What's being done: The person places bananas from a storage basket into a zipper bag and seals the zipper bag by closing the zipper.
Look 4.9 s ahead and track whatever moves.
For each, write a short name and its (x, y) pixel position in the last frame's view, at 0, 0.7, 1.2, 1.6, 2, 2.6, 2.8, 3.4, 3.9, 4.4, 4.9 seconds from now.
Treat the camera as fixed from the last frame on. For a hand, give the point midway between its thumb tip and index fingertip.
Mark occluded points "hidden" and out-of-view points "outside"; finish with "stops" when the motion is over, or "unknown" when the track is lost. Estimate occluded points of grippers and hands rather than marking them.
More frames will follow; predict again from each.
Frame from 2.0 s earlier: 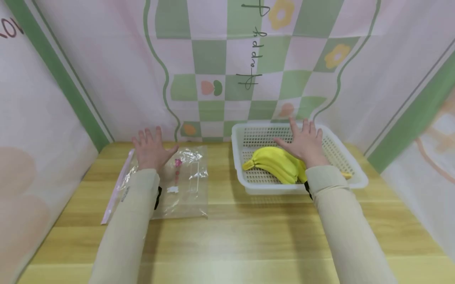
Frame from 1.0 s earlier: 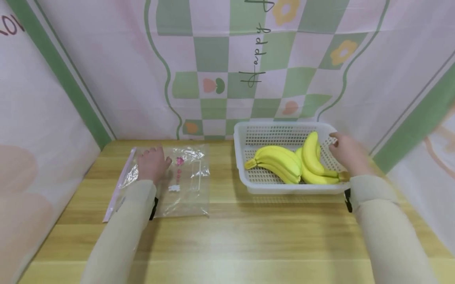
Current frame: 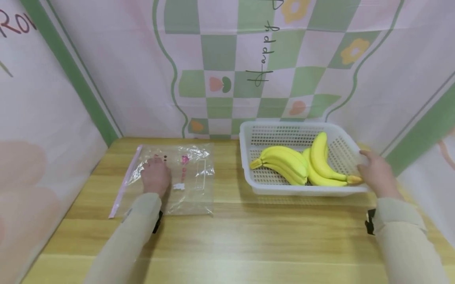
clear zipper bag with pink zip: (168, 178) (168, 178) (168, 183) (168, 184) (169, 183) (175, 184) stops
left hand: (170, 162) (177, 171) (181, 169) (175, 165) (183, 167) (191, 169) (192, 168) (186, 170) (190, 170) (189, 170) (197, 171)

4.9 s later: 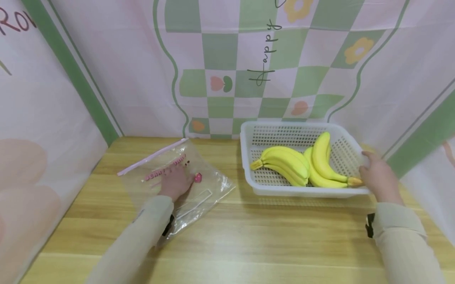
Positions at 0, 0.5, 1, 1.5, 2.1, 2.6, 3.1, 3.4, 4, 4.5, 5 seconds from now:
clear zipper bag with pink zip: (175, 182) (175, 183) (173, 183) (173, 182) (171, 180) (172, 179) (172, 179) (171, 178) (171, 177) (166, 178) (163, 177)

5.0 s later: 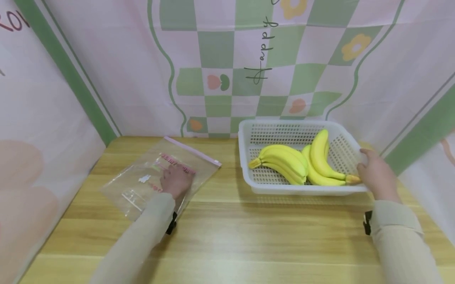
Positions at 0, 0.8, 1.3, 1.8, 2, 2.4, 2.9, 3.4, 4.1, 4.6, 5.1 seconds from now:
left hand: (196, 170) (197, 169) (197, 171) (200, 172) (200, 173) (197, 173) (192, 170) (196, 169) (201, 167) (216, 169) (224, 173)

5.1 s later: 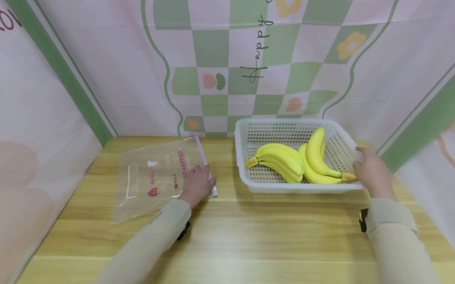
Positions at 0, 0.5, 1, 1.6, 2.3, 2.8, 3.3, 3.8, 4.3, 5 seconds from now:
clear zipper bag with pink zip: (162, 174) (162, 173) (162, 170) (163, 170) (162, 168) (161, 165) (158, 164) stops
left hand: (221, 172) (222, 176) (222, 176) (217, 175) (215, 174) (211, 170) (207, 167) (206, 164) (202, 157) (200, 157)

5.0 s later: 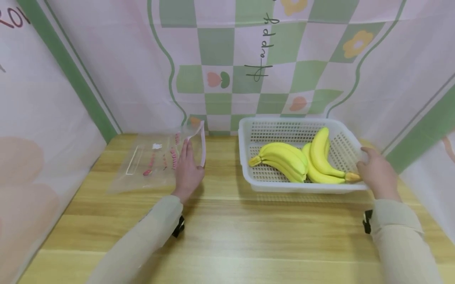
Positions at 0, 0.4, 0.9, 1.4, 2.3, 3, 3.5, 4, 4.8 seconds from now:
right hand: (371, 153) (374, 151) (380, 150) (351, 140) (297, 155) (298, 157) (299, 156) (299, 155) (304, 151)

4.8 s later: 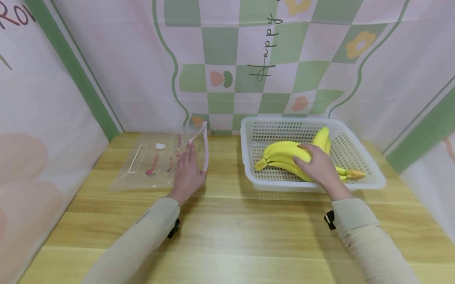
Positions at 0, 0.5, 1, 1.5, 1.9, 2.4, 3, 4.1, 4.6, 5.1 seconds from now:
yellow banana bunch: (289, 158) (290, 151) (292, 148) (292, 140) (287, 136) (275, 133) (259, 132) (239, 136) (234, 135) (228, 136)
right hand: (306, 150) (311, 147) (314, 144) (316, 137) (311, 134) (300, 131) (283, 131) (262, 135) (256, 136) (249, 136)

